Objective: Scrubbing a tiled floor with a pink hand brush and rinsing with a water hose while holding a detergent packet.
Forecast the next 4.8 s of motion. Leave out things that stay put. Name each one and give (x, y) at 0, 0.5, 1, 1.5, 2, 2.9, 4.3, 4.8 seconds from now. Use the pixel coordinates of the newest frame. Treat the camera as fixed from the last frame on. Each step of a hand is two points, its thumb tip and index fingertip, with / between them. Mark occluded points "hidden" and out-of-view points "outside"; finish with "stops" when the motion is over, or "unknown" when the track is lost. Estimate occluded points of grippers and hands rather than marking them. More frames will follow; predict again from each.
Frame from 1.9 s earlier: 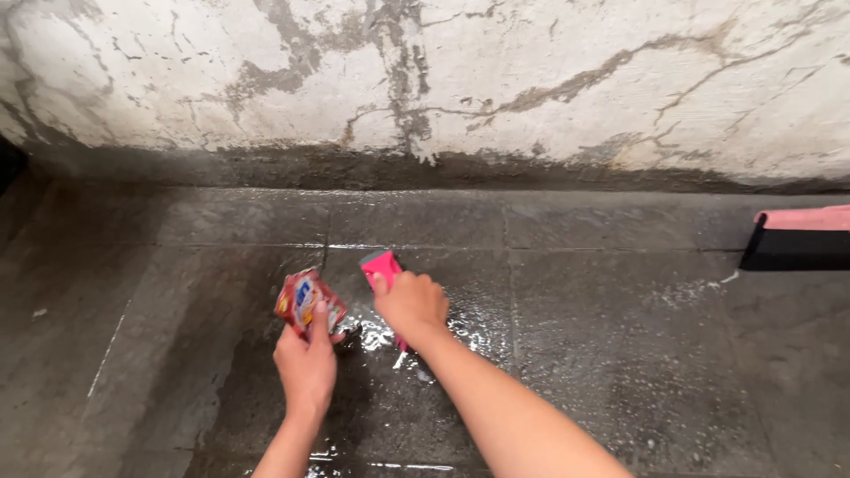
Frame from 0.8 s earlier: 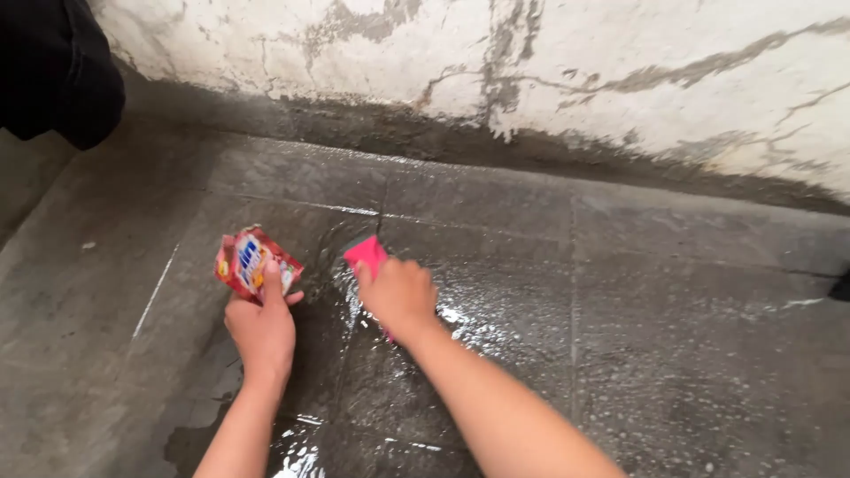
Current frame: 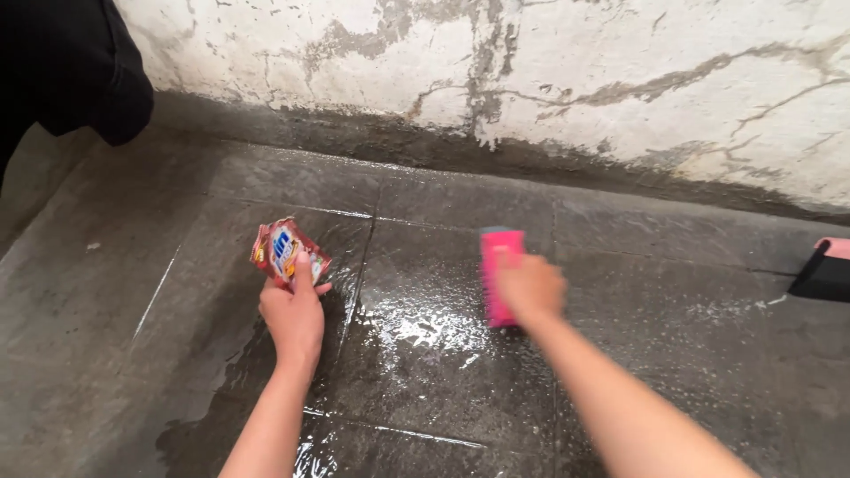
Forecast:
pink hand scrub brush: (502, 276) (424, 304) (507, 324) (417, 341) (505, 336) (568, 341) (388, 373) (539, 415)
red detergent packet: (288, 254) (271, 269) (292, 287) (290, 282) (299, 289) (318, 288) (284, 300) (330, 290)
left hand: (304, 254)/(302, 267) (289, 270)/(282, 279) (303, 290)/(293, 296) (302, 287)/(297, 290) (313, 293)/(306, 296) (328, 294)/(321, 295) (297, 308)/(288, 307) (337, 296)/(343, 300)
right hand: (505, 256)/(512, 281) (414, 283)/(434, 311) (505, 298)/(519, 324) (407, 329)/(420, 355) (503, 311)/(514, 339) (565, 318)/(582, 343) (368, 364)/(384, 389) (536, 391)/(541, 434)

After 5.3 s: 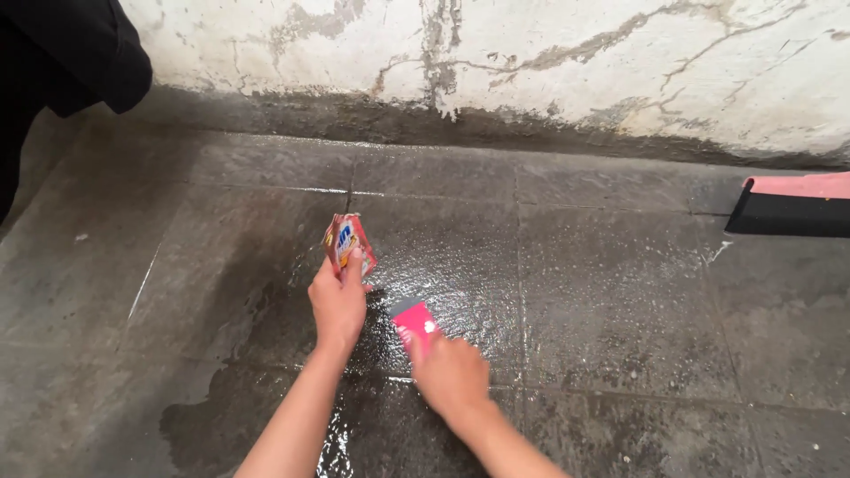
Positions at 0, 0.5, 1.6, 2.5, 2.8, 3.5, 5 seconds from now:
pink hand scrub brush: (422, 340) (536, 348) (534, 325) (533, 321) (533, 285) (534, 319) (694, 367)
red detergent packet: (349, 246) (333, 258) (385, 226) (388, 221) (388, 224) (389, 219) (427, 222)
left hand: (353, 251)/(356, 250) (342, 261)/(348, 272) (394, 232)/(387, 231) (395, 225)/(400, 231) (396, 227)/(400, 233) (397, 220)/(401, 226) (437, 229)/(437, 230)
right hand: (421, 330)/(437, 361) (539, 328)/(545, 362) (533, 302)/(545, 331) (534, 297)/(541, 340) (534, 257)/(543, 294) (533, 293)/(544, 335) (706, 336)/(700, 380)

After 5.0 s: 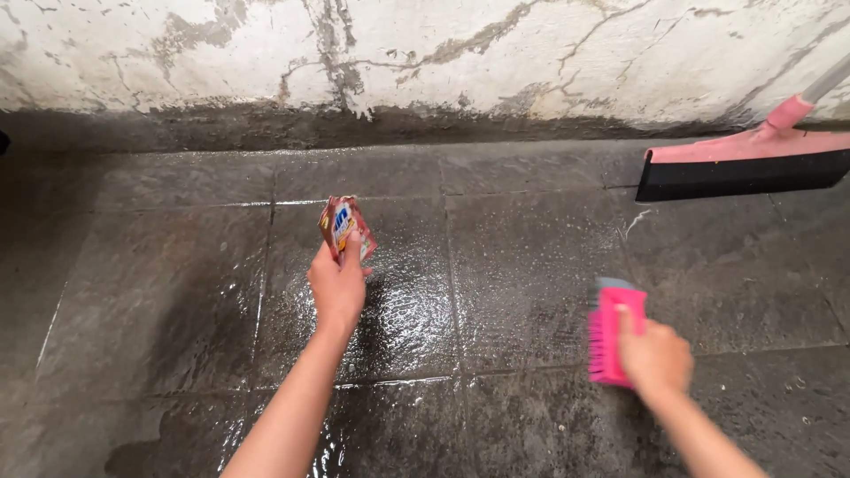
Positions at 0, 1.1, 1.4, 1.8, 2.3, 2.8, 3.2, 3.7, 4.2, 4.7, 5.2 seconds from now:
pink hand scrub brush: (615, 333) (415, 319) (364, 312) (520, 260) (307, 324) (457, 236) (287, 292) (437, 207) (262, 307) (367, 244) (283, 352)
red detergent packet: (345, 228) (280, 282) (275, 279) (267, 275) (239, 279) (213, 261) (200, 235) (197, 244) (169, 257) (148, 264) (186, 246)
left hand: (355, 234)/(358, 234) (287, 288)/(280, 283) (282, 285)/(273, 284) (272, 282)/(275, 281) (249, 284)/(246, 288) (221, 263)/(221, 271) (211, 234)/(213, 244) (211, 243)/(216, 255) (180, 255)/(189, 263) (160, 261)/(166, 271) (197, 249)/(201, 258)
right hand: (621, 304)/(622, 345) (403, 298)/(421, 326) (354, 297)/(379, 318) (516, 234)/(531, 262) (292, 315)/(319, 334) (455, 210)/(470, 231) (274, 281)/(303, 299) (432, 180)/(450, 199) (239, 298)/(279, 310) (349, 226)/(378, 244) (268, 348)/(303, 359)

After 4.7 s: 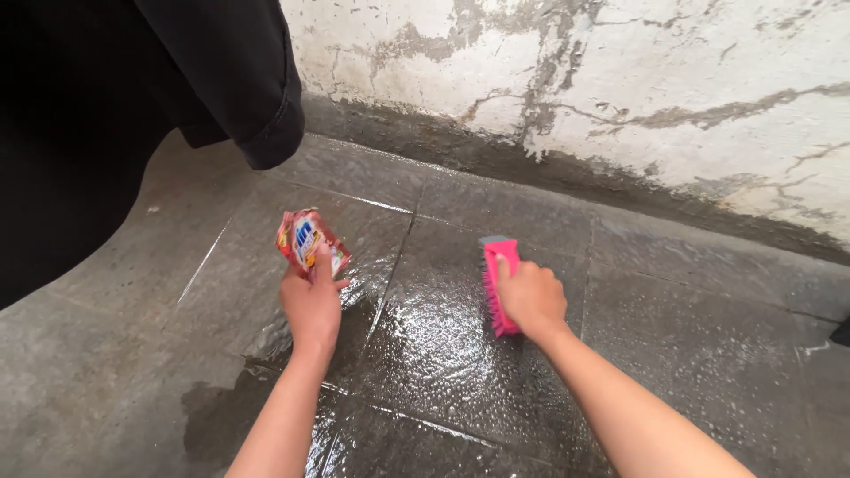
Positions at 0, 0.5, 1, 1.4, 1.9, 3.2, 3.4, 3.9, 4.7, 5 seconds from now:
pink hand scrub brush: (502, 285) (396, 368) (650, 362) (462, 377) (729, 414) (498, 344) (515, 336) (632, 323) (656, 315) (542, 324)
red detergent packet: (311, 243) (350, 238) (386, 243) (432, 246) (472, 247) (444, 247) (426, 250) (416, 240) (409, 228) (432, 221)
left hand: (325, 245)/(319, 252) (362, 246)/(354, 252) (397, 254)/(385, 251) (440, 255)/(442, 255) (483, 257)/(471, 249) (454, 257)/(444, 253) (438, 259)/(428, 256) (430, 247)/(420, 249) (420, 235)/(412, 233) (440, 230)/(430, 229)
right hand: (493, 263)/(510, 288) (387, 361)/(409, 381) (657, 333)/(659, 364) (458, 365)/(470, 394) (740, 384)/(737, 413) (494, 323)/(503, 356) (516, 320)/(523, 352) (640, 299)/(642, 325) (662, 287)/(668, 314) (541, 298)/(544, 330)

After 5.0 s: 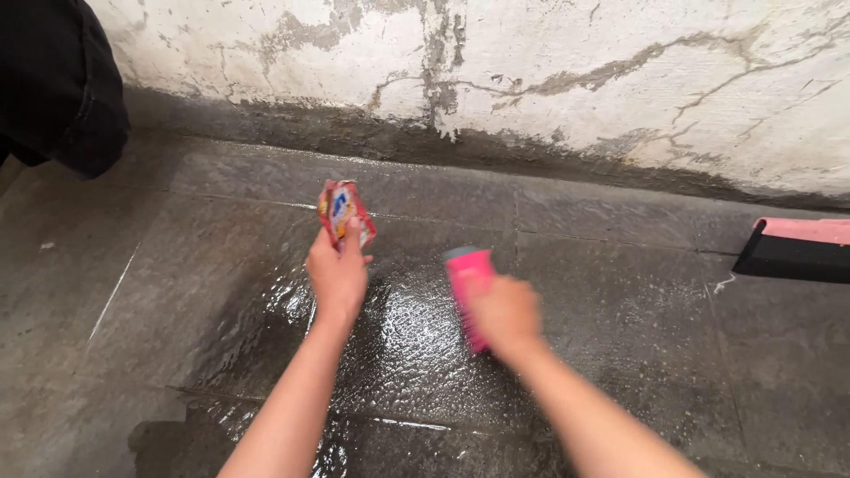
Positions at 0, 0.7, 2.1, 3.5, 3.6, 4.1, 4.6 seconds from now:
pink hand scrub brush: (473, 299) (581, 298) (546, 370) (545, 282) (541, 273) (628, 255) (454, 261)
red detergent packet: (345, 214) (316, 226) (447, 231) (399, 243) (398, 242) (362, 243) (348, 232)
left hand: (353, 221)/(347, 222) (328, 233)/(322, 233) (455, 241)/(449, 235) (410, 247)/(403, 247) (409, 248)/(401, 248) (372, 243)/(373, 251) (361, 238)/(357, 245)
right hand: (467, 274)/(477, 304) (584, 270)/(595, 296) (549, 345)/(548, 396) (550, 255)/(557, 274) (542, 248)/(552, 267) (634, 221)/(634, 256) (450, 239)/(466, 260)

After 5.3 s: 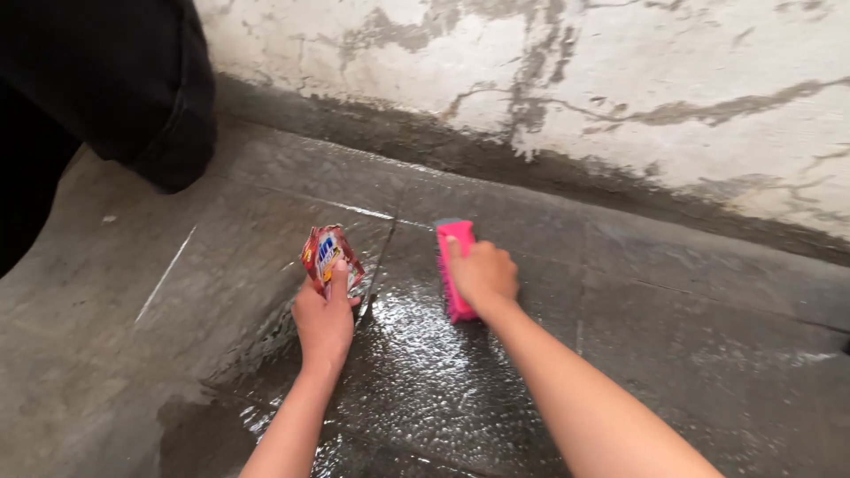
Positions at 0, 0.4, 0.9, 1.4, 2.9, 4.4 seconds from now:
pink hand scrub brush: (458, 270) (406, 285) (496, 321) (491, 361) (443, 395) (622, 379)
red detergent packet: (331, 260) (329, 268) (311, 274) (333, 271) (401, 274) (336, 271)
left hand: (342, 262)/(336, 271) (342, 271)/(334, 282) (323, 279)/(322, 284) (340, 279)/(348, 280) (407, 286)/(400, 279) (350, 283)/(343, 281)
right hand: (454, 243)/(471, 261) (399, 262)/(422, 280) (488, 294)/(507, 321) (488, 329)/(495, 376) (436, 384)/(457, 408) (633, 354)/(637, 382)

